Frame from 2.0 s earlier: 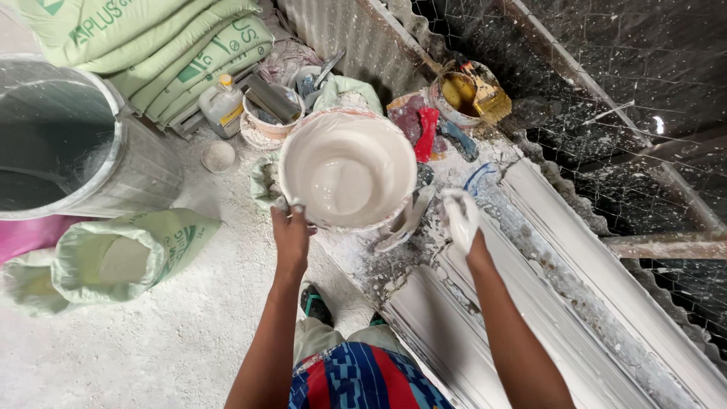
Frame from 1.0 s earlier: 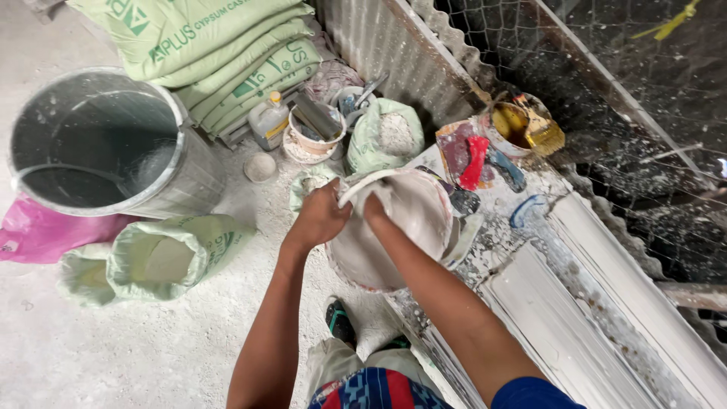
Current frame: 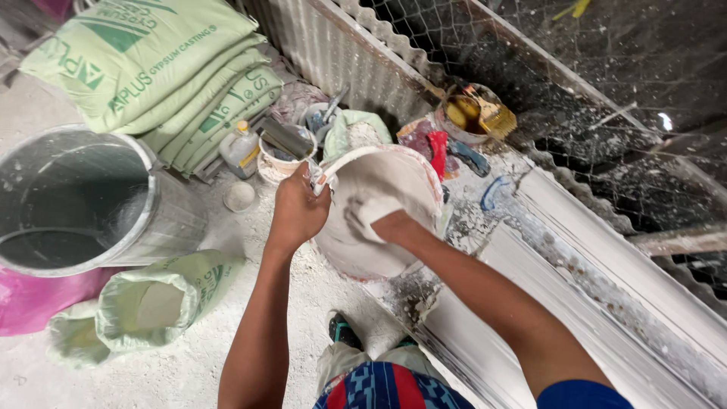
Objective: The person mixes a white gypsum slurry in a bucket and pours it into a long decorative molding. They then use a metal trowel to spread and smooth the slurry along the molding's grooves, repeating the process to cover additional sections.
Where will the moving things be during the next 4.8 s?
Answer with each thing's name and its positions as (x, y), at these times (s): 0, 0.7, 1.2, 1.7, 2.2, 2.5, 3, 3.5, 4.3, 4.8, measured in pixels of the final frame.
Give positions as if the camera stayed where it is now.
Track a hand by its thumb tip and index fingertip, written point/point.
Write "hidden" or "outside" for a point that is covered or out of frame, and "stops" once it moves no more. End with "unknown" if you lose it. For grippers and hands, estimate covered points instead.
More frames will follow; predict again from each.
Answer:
orange plaster-coated bucket: (376, 211) (464, 224) (544, 255) (548, 248) (502, 237) (476, 220) (435, 193) (498, 207) (679, 315) outside
left hand: (328, 184)/(319, 176) (428, 197)/(428, 179) (483, 242)/(476, 237) (489, 266)/(483, 259) (442, 264)/(430, 251) (418, 249)/(397, 236) (379, 227)/(370, 222) (447, 210)/(441, 204) (674, 280)/(676, 267) (699, 354)/(685, 342)
right hand: (354, 211)/(351, 197) (394, 209)/(397, 209) (521, 239)/(526, 240) (631, 356)/(623, 359) (546, 298)/(544, 305) (492, 255)/(491, 260) (488, 212)/(479, 222) (553, 255)/(554, 263) (599, 309)/(589, 308) (683, 368)/(676, 369)

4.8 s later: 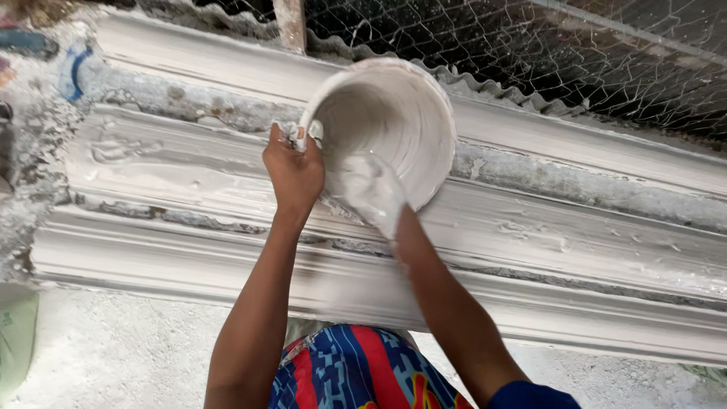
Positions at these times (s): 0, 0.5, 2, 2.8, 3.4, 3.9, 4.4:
orange plaster-coated bucket: (378, 139) (308, 132) (370, 165) (389, 176) (431, 166) (341, 136) (121, 134)
left hand: (311, 137)/(300, 131) (248, 157)/(232, 155) (310, 176)/(305, 176) (328, 186)/(321, 186) (397, 215)/(391, 208) (279, 187)/(272, 185) (66, 226)/(39, 228)
right hand: (362, 155)/(354, 160) (442, 176)/(436, 190) (335, 162)/(335, 145) (337, 182)/(335, 170) (370, 177)/(356, 173) (380, 153)/(364, 148) (326, 168)/(322, 168)

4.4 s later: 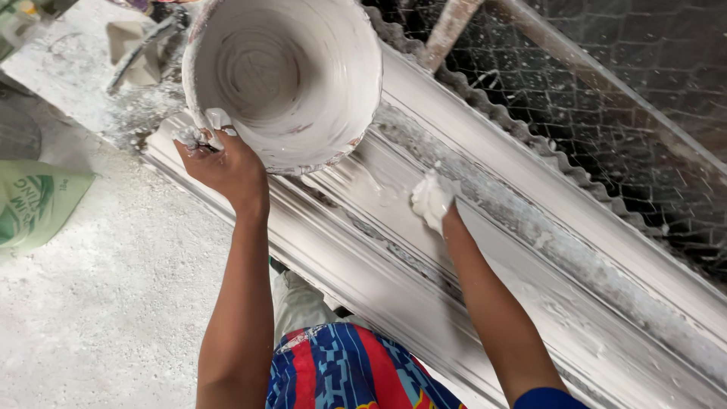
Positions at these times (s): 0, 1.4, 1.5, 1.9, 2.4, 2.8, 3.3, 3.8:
orange plaster-coated bucket: (282, 77) (305, 52) (317, 59) (302, 50) (275, 1) outside (1, 21) (3, 23)
left hand: (220, 127)/(200, 119) (252, 39)/(247, 20) (267, 42)/(266, 18) (263, 44)/(255, 35) (215, 5)/outside outside outside (72, 137)/(105, 142)
right hand: (414, 180)/(410, 178) (306, 19)/(302, 9) (299, 48)/(296, 42) (339, 60)/(335, 60) (306, 40)/(287, 37) (270, 63)/(271, 73) (294, 25)/(290, 41) (293, 85)/(296, 108)

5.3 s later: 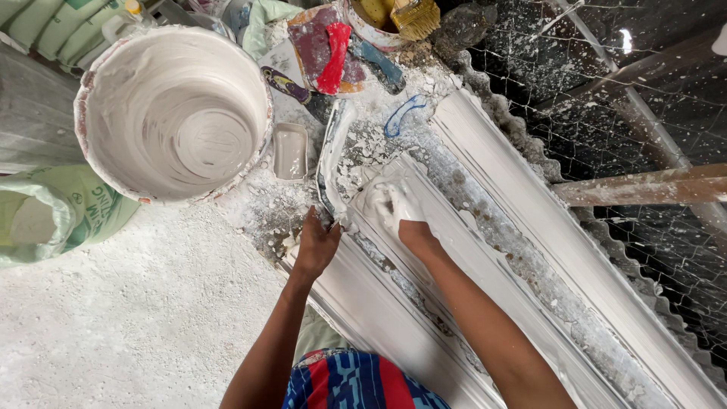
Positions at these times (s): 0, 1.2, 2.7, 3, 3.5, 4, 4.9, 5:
curved metal trowel: (328, 159) (361, 162) (376, 181) (386, 191) (425, 226) (480, 286) outside outside
left hand: (340, 222)/(321, 198) (343, 222)/(337, 214) (356, 232)/(347, 209) (370, 247)/(363, 220) (402, 282)/(399, 252) (449, 326)/(449, 299) outside outside
right hand: (379, 205)/(380, 189) (390, 177)/(402, 166) (385, 185)/(398, 142) (394, 199)/(411, 151) (424, 235)/(445, 184) (475, 287)/(500, 241) (584, 398)/(607, 355) outside/(622, 368)

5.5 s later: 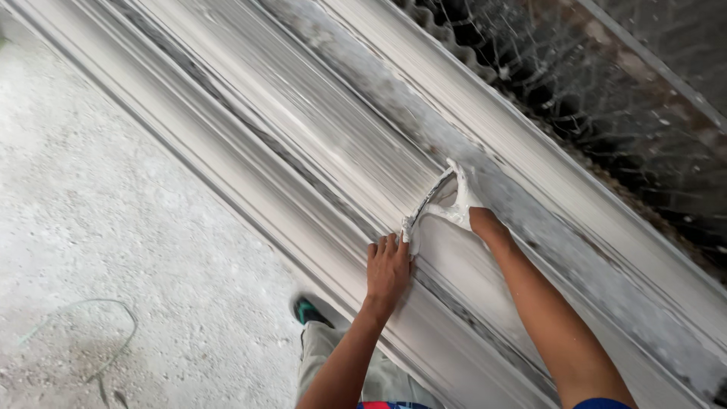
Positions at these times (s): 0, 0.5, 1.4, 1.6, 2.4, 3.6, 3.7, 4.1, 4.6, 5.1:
curved metal trowel: (428, 198) (521, 278) (643, 398) outside outside outside outside outside outside outside
left hand: (410, 258)/(403, 229) (500, 336)/(499, 309) outside outside outside outside outside outside outside outside
right hand: (435, 216)/(457, 165) (516, 286)/(544, 234) (640, 402)/(675, 352) (672, 408)/(703, 376) outside/(657, 397) outside outside outside outside/(631, 408) outside/(628, 402)

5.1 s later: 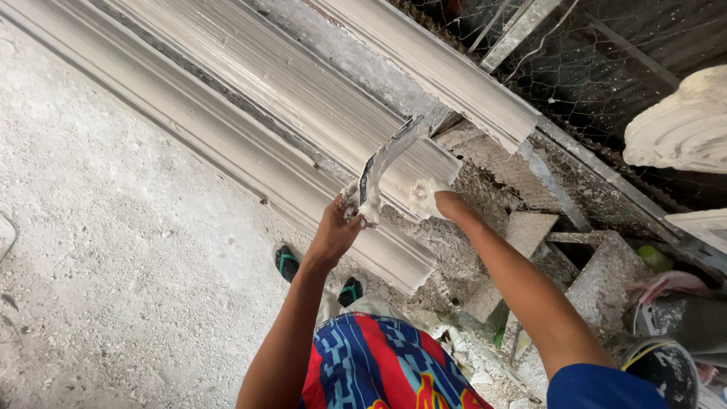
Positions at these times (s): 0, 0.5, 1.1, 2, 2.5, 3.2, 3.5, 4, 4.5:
curved metal trowel: (384, 158) (353, 141) (236, 50) (200, 49) (209, 55) (203, 50) (180, 26) outside outside
left hand: (367, 215)/(369, 194) (339, 196)/(340, 174) (220, 117)/(227, 99) (184, 111)/(194, 96) (192, 116)/(200, 101) (190, 114)/(197, 97) (171, 89)/(178, 72) outside outside
right hand: (413, 204)/(416, 192) (398, 148)/(399, 156) (340, 110)/(342, 123) (330, 133)/(338, 136) (338, 150)/(349, 152) (313, 135)/(317, 135) (288, 70)/(285, 79) outside outside

